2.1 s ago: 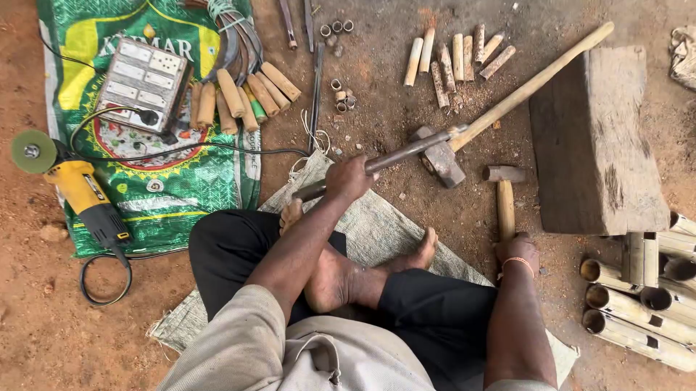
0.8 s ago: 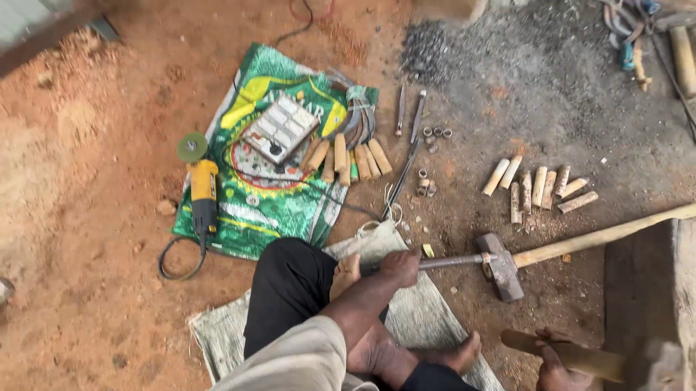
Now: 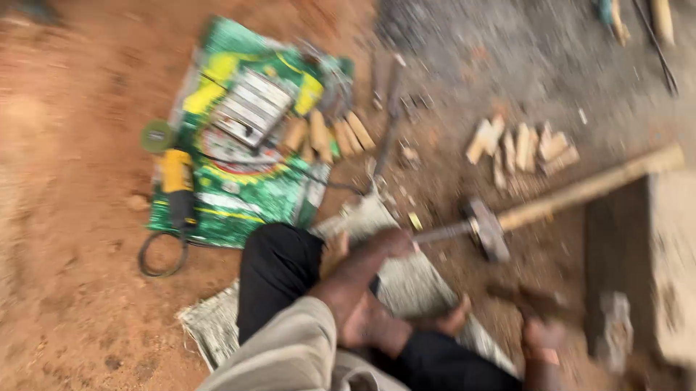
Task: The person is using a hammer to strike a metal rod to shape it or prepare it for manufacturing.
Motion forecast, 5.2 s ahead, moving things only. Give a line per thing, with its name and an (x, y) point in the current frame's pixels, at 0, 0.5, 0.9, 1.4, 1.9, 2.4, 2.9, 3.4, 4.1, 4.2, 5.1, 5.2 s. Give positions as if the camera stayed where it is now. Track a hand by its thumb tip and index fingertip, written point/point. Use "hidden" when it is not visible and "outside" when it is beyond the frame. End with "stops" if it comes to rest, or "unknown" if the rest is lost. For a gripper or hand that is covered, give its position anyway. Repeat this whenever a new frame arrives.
small hammer with wooden handle: (565, 313) (644, 331) (509, 279) (496, 288) (532, 288) (620, 329) (642, 325) (646, 315) (675, 355) (515, 299) (681, 350) (669, 374)
long tapered metal rod: (408, 240) (409, 253) (410, 251) (409, 255) (411, 252) (413, 257) (411, 257) (411, 256) (415, 262) (417, 263) stops
small metal ring: (474, 226) (469, 243) (469, 237) (469, 238) (468, 238) (469, 242) (467, 246) (466, 245) (471, 249) (472, 250) stops
left hand: (417, 251)/(406, 244) (422, 259)/(407, 254) (424, 258)/(409, 252) (421, 262)/(414, 246) (428, 257)/(414, 247) (431, 264)/(414, 258) (432, 259)/(416, 259) (433, 256)/(418, 260) (435, 259)/(425, 260) (437, 261)/(426, 258) (436, 268)/(430, 262) (438, 268)/(430, 261)
right hand: (518, 299)/(523, 289) (596, 309)/(604, 303) (503, 296)/(514, 293) (500, 299)/(511, 296) (512, 285)/(515, 297) (551, 291)/(564, 289) (582, 282)/(590, 290) (612, 282)/(602, 280) (622, 306)/(624, 311) (513, 314)/(530, 317) (560, 304)/(577, 307) (548, 310)/(561, 310)

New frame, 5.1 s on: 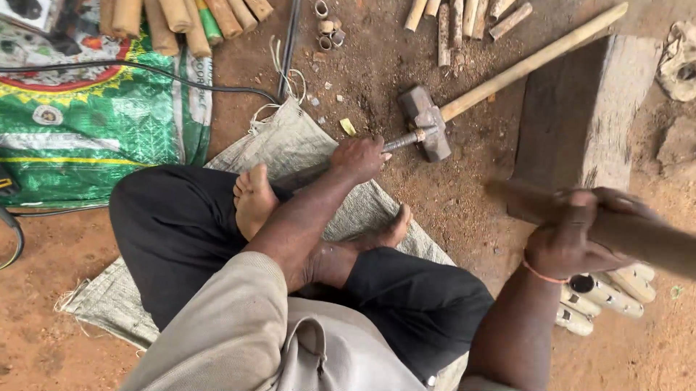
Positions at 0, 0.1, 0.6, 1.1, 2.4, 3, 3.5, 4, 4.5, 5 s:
small hammer with wooden handle: (625, 234) (592, 237) (593, 244) (569, 227) (452, 182) (441, 172) (505, 190) (515, 197) (499, 196) (519, 202)
left hand: (381, 156)/(373, 149) (384, 157)/(374, 149) (381, 170)/(375, 160) (380, 162)/(372, 160) (393, 151)/(377, 150) (381, 162)/(375, 146) (389, 153)/(372, 148) (373, 165)/(374, 149) (369, 150)/(364, 142) (365, 155)/(364, 138)
right hand: (518, 193)/(534, 194) (495, 189)/(508, 187) (548, 187)/(560, 194) (522, 185)/(535, 187) (453, 195)/(461, 190) (445, 193)/(453, 182) (478, 173)/(485, 169) (490, 188)/(486, 194) (463, 179)/(472, 178) (489, 185)/(493, 185)

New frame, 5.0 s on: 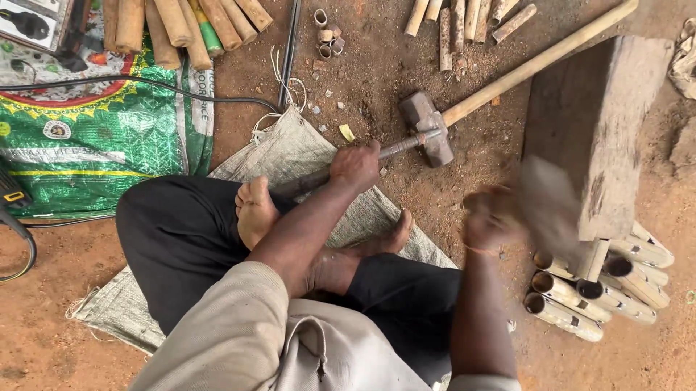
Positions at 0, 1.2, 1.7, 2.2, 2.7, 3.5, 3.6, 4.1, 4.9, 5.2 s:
small hammer with wooden handle: (522, 209) (440, 175) (452, 185) (493, 187) (536, 235) stops
long tapered metal rod: (357, 164) (354, 160) (357, 157) (367, 154) (392, 163) (394, 165) (392, 161) (404, 152) (386, 152) (386, 149)
small metal ring: (421, 138) hidden hidden (428, 130) (465, 147) (634, 161) (629, 162) (600, 169) (540, 183) (503, 140)
left hand: (368, 162)/(367, 145) (366, 167)/(366, 161) (384, 166)/(376, 152) (385, 161)/(379, 147) (421, 182)/(428, 146) (423, 181)/(409, 171) (426, 175)/(417, 162) (427, 171)/(414, 153) (413, 166)/(406, 145) (414, 163)/(407, 143)
right hand: (491, 191)/(495, 192) (439, 200)/(447, 191) (451, 196)/(457, 187) (474, 198)/(496, 191) (456, 163)/(463, 132) (604, 139)/(621, 147) (531, 172)/(533, 166) (526, 154)/(532, 130) (509, 179)/(629, 169) (490, 153)/(521, 126)

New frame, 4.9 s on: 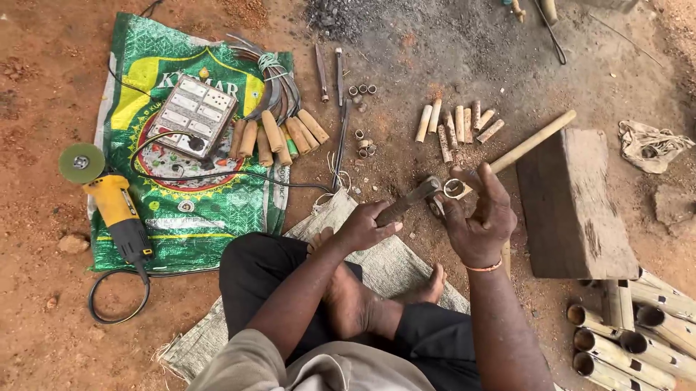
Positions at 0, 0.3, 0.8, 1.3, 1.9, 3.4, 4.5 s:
small hammer with wooden handle: (507, 255) (507, 255) (507, 255) (488, 259) (481, 267) (535, 251) (560, 265)
long tapered metal rod: (378, 220) (377, 217) (373, 222) (366, 219) (355, 237) (363, 246) (362, 252)
small metal ring: (454, 189) (439, 182) (448, 187) (420, 197) (403, 215) (409, 223) (410, 229)
left hand: (399, 227)/(392, 215) (399, 223)/(392, 212) (400, 227)/(381, 216) (385, 227)/(367, 216) (366, 245)/(355, 237) (379, 244)/(367, 244) (383, 247)/(371, 247)
right hand: (441, 195)/(485, 165) (434, 191)/(445, 172) (432, 194)/(444, 191) (470, 265)/(493, 258) (479, 282)/(489, 279) (492, 235)/(491, 235) (515, 242)/(518, 237)

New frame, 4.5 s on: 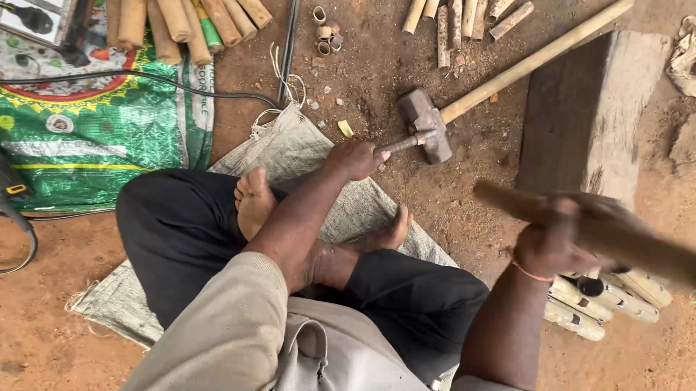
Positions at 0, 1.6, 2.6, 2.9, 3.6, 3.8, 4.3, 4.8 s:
small hammer with wooden handle: (609, 237) (540, 186) (489, 186) (527, 212) (459, 189) (552, 209) (534, 199) (500, 192)
long tapered metal rod: (357, 159) (361, 141) (362, 168) (364, 165) (364, 168) (363, 169) (362, 165) (365, 162)
small metal ring: (421, 138) (427, 118) (423, 145) (427, 144) (426, 148) (425, 149) (425, 146) (424, 142)
left hand: (383, 156)/(368, 153) (384, 151)/(375, 144) (387, 167)/(370, 163) (393, 169)/(373, 164) (389, 162)/(376, 161) (389, 160)/(375, 168) (393, 163)/(378, 156) (393, 160)/(377, 167)
right hand: (566, 202)/(572, 196) (524, 188)/(527, 185) (467, 196)/(480, 190) (506, 186)/(515, 186) (454, 199)/(468, 192) (511, 203)/(525, 198) (495, 201)/(511, 193) (478, 194)/(492, 188)

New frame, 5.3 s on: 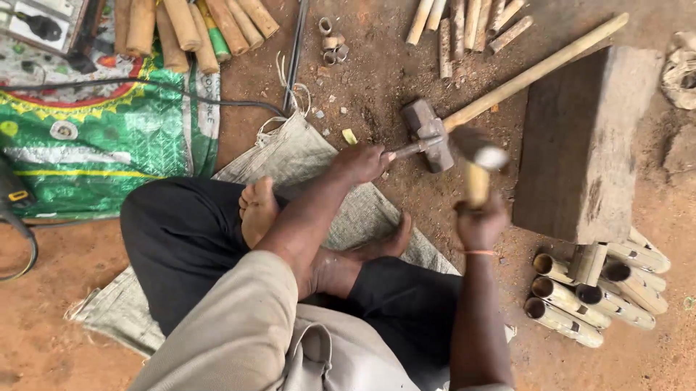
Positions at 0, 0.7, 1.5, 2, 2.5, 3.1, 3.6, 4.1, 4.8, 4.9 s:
small hammer with wooden handle: (478, 189) (553, 225) (452, 183) (446, 180) (443, 183) (439, 169) (440, 153) (438, 145) stops
long tapered metal rod: (363, 165) (363, 161) (363, 161) (362, 161) (363, 158) (354, 151) stops
small metal ring: (422, 144) (421, 142) (421, 140) hidden hidden (414, 127) (420, 120) stops
left hand: (387, 154)/(377, 154) (392, 165)/(378, 166) (380, 169)/(378, 160) (392, 161)/(375, 153) (380, 170)/(375, 161) (384, 158)/(368, 138) (304, 204)/(295, 202) (351, 227)/(343, 205) (357, 207)/(346, 193) (356, 208)/(347, 192)
right hand: (461, 201)/(473, 188) (509, 192)/(509, 200) (450, 202)/(459, 195) (451, 193)/(460, 184) (449, 196)/(463, 183) (427, 189)/(442, 180) (429, 178)/(443, 170) (429, 170)/(442, 160) stops

